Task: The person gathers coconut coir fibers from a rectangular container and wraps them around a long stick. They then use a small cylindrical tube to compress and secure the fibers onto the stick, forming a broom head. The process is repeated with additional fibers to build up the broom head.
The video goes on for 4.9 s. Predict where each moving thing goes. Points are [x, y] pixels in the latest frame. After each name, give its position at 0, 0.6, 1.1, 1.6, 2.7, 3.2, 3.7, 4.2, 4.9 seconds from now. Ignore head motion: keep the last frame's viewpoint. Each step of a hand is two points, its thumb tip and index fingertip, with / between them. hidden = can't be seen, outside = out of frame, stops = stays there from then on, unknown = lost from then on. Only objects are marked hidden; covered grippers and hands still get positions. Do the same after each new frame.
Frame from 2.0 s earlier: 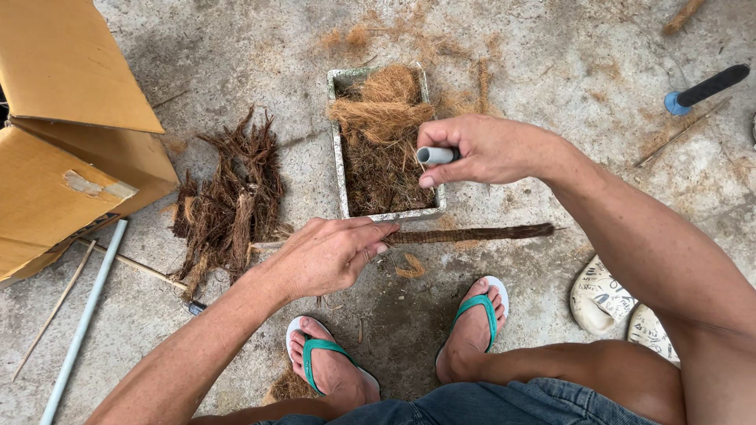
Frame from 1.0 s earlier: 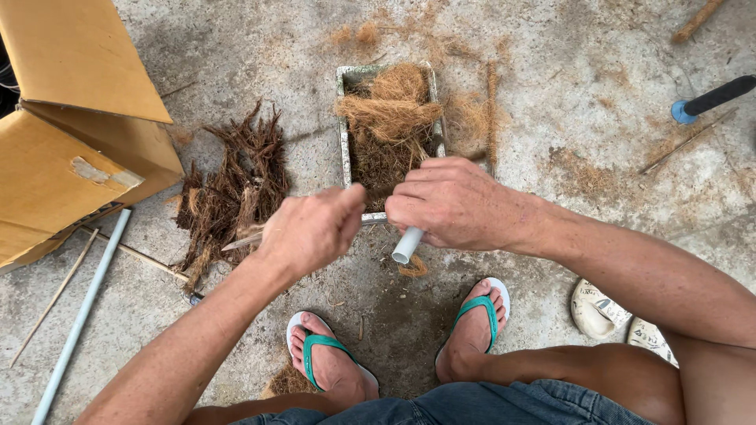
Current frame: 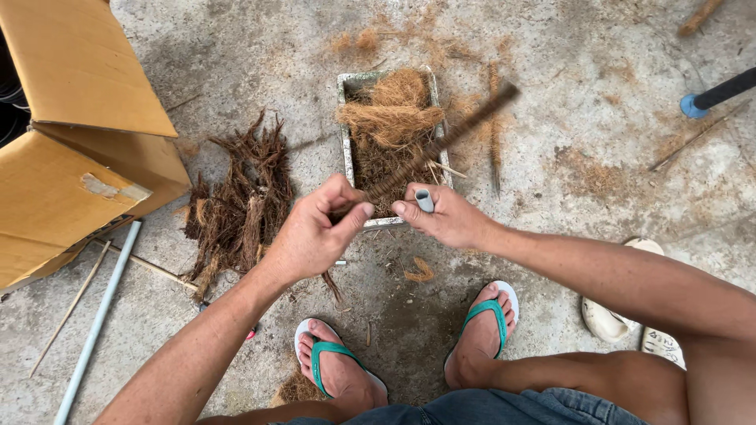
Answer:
long stick wrapped in brown coir fiber: [396, 179] [355, 168] [363, 197] [415, 253] [371, 169] [379, 223] [409, 251] [394, 164] [381, 222]
short gray plastic tube: [425, 201] [395, 261] [411, 283] [433, 169] [409, 252] [406, 287] [422, 192] [411, 229] [398, 275]
left hand: [370, 212]/[359, 216] [337, 195]/[329, 198] [354, 214]/[343, 214] [391, 265]/[383, 261] [353, 200]/[345, 192] [373, 234]/[365, 236] [388, 265]/[383, 260] [362, 205]/[354, 203] [372, 230]/[363, 233]
right hand: [399, 213]/[415, 223] [399, 270]/[407, 260] [399, 250]/[423, 253] [414, 187]/[435, 184] [394, 255]/[409, 248] [392, 254]/[405, 254] [402, 221]/[428, 212] [384, 238]/[402, 242] [396, 250]/[406, 249]

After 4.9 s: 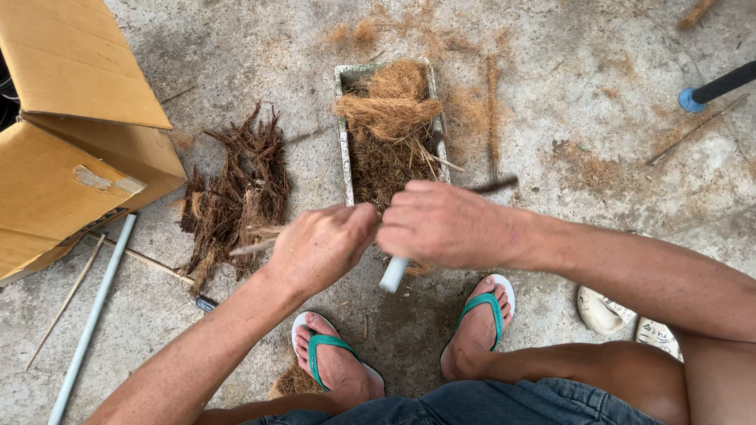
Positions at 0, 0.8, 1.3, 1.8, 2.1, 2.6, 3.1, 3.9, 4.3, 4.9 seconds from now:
long stick wrapped in brown coir fiber: [379, 216] [411, 191] [370, 145] [382, 214] [413, 262] [378, 136] [411, 85] [475, 127] [483, 121] [476, 127]
short gray plastic tube: [396, 269] [419, 196] [411, 239] [403, 287] [430, 196] [416, 172] [447, 201] [501, 154] stops
left hand: [370, 223]/[361, 226] [375, 230]/[369, 218] [355, 189]/[343, 179] [370, 224]/[365, 223] [381, 269]/[380, 257] [359, 192]/[345, 177] [386, 123]/[381, 107] [445, 166]/[443, 154] [451, 164]/[446, 134] [446, 164]/[438, 129]
right hand: [394, 244]/[404, 243] [399, 215]/[417, 229] [387, 253]/[414, 250] [393, 255]/[408, 255] [410, 225]/[436, 211] [391, 191]/[414, 205] [410, 176]/[442, 182] [456, 161]/[452, 163] [454, 151]/[453, 148] [450, 158]/[455, 163]

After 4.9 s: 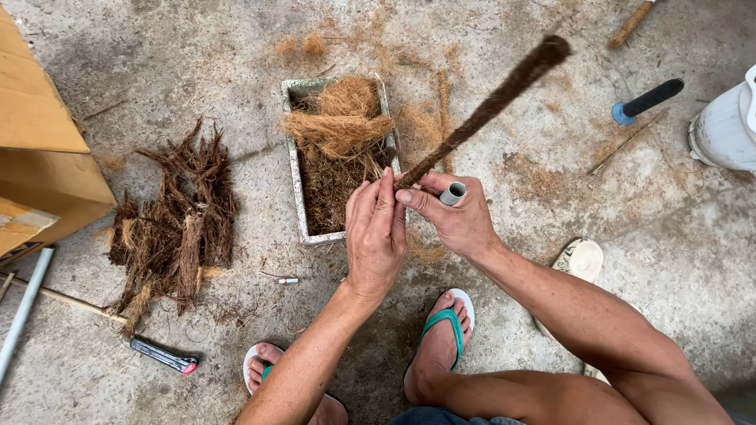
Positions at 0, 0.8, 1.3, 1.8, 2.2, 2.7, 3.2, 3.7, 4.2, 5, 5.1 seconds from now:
long stick wrapped in brown coir fiber: [428, 164] [423, 160] [416, 161] [405, 161] [407, 167] [399, 156] [390, 160] [397, 168] [415, 243] [424, 192] [421, 183]
short gray plastic tube: [452, 195] [449, 193] [443, 195] [449, 196] [456, 198] [455, 200] [427, 223] [413, 257] [432, 235] [443, 201] [447, 208]
left hand: [401, 202]/[389, 169] [402, 204]/[397, 185] [399, 208]/[393, 205] [403, 208]/[397, 217] [401, 217]/[408, 222] [393, 199]/[387, 218] [382, 194]/[369, 209] [379, 198]/[372, 207] [388, 244]/[391, 240] [401, 227]/[400, 231] [397, 213]/[399, 218]
right hand: [404, 196]/[411, 199] [404, 199]/[411, 204] [399, 203]/[402, 201] [412, 203]/[407, 186] [415, 213]/[410, 201] [419, 204]/[425, 207] [403, 226]/[432, 235] [412, 249]/[422, 251] [424, 241]/[434, 233] [418, 216]/[434, 229] [415, 219]/[432, 233]

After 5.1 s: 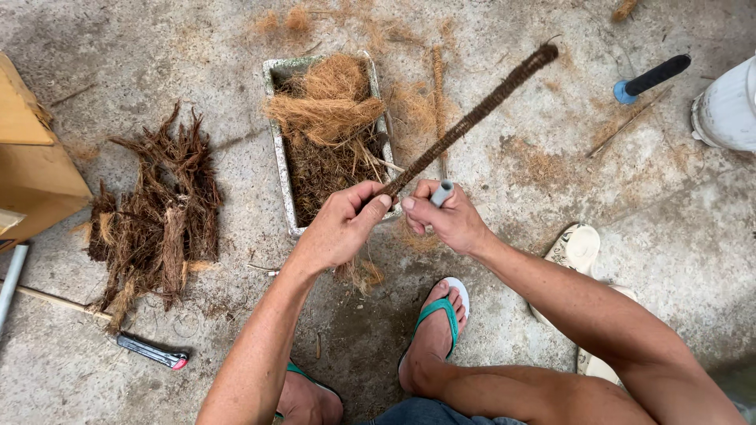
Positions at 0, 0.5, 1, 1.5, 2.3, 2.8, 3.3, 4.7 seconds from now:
long stick wrapped in brown coir fiber: [415, 169] [403, 168] [405, 220] [441, 221] [394, 164] [404, 238] [428, 219] [401, 215]
short gray plastic tube: [441, 195] [410, 243] [423, 233] [445, 187] [408, 251] [422, 244] [430, 201] [407, 278]
left hand: [389, 201]/[391, 206] [384, 197]/[382, 195] [381, 223]/[388, 217] [405, 242]/[409, 236] [382, 193]/[368, 185] [390, 246]/[391, 240] [397, 257]/[384, 240] [380, 219]/[380, 216]
right hand: [408, 206]/[426, 220] [398, 248]/[411, 246] [411, 227]/[428, 226] [423, 217]/[443, 220] [397, 251]/[412, 248] [412, 241]/[427, 236] [408, 226]/[425, 226] [406, 258]/[419, 259]

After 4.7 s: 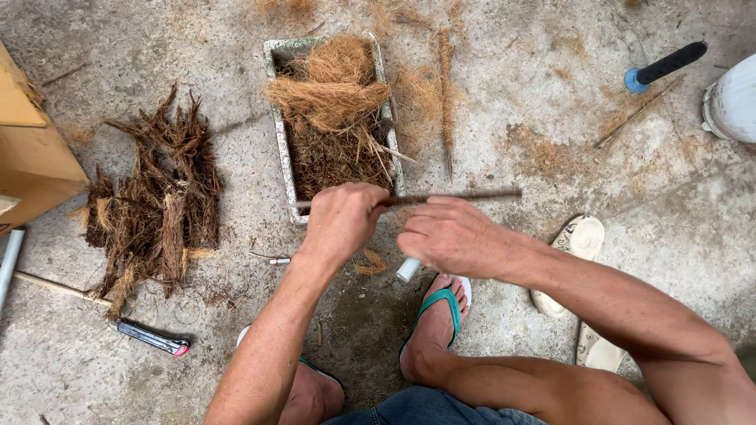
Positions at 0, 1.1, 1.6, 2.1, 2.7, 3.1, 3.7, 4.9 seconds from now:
long stick wrapped in brown coir fiber: [404, 201] [402, 145] [395, 154] [418, 243] [419, 158] [404, 149] [401, 218] [404, 146]
short gray plastic tube: [410, 266] [433, 204] [402, 264] [434, 223] [439, 190] [414, 233] [417, 240] [409, 244]
left hand: [382, 205]/[382, 201] [378, 187]/[367, 177] [370, 186]/[366, 182] [394, 246]/[392, 239] [385, 206]/[378, 191] [380, 188]/[370, 181] [381, 219]/[386, 225] [376, 189]/[365, 181]
right hand: [409, 244]/[422, 246] [406, 212]/[426, 224] [399, 251]/[412, 253] [417, 215]/[435, 215] [415, 201]/[434, 215] [397, 242]/[418, 240] [407, 230]/[419, 230] [399, 250]/[413, 245]

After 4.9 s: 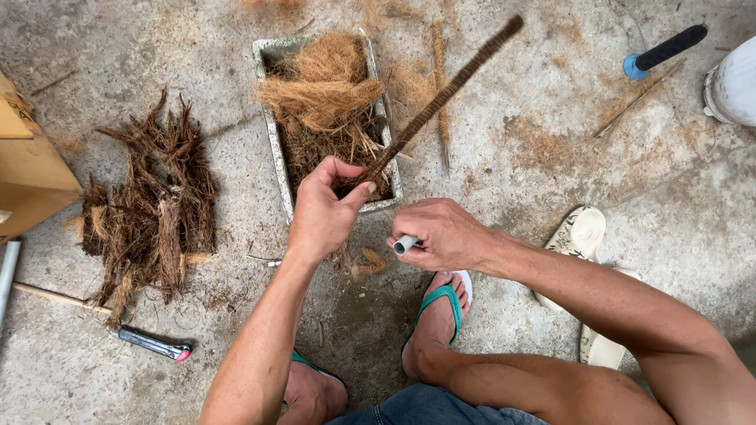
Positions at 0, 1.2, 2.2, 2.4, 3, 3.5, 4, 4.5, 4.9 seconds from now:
long stick wrapped in brown coir fiber: [399, 144] [431, 168] [407, 200] [405, 223] [419, 151] [411, 153] [408, 198] [442, 252] [404, 145]
short gray plastic tube: [406, 243] [435, 187] [409, 252] [423, 225] [437, 183] [412, 229] [406, 256] [437, 193] [438, 182]
left hand: [372, 188]/[361, 180] [385, 214]/[380, 201] [376, 208]/[382, 210] [384, 226]/[387, 227] [386, 204]/[380, 182] [378, 191]/[373, 170] [382, 207]/[384, 199] [397, 245]/[399, 230] [382, 191]/[382, 175]
right hand: [397, 250]/[411, 244] [409, 206]/[427, 216] [407, 231]/[417, 232] [409, 222]/[422, 219] [408, 199]/[431, 211] [392, 242]/[416, 236] [406, 239]/[416, 238] [414, 216]/[441, 213] [410, 191]/[429, 206]

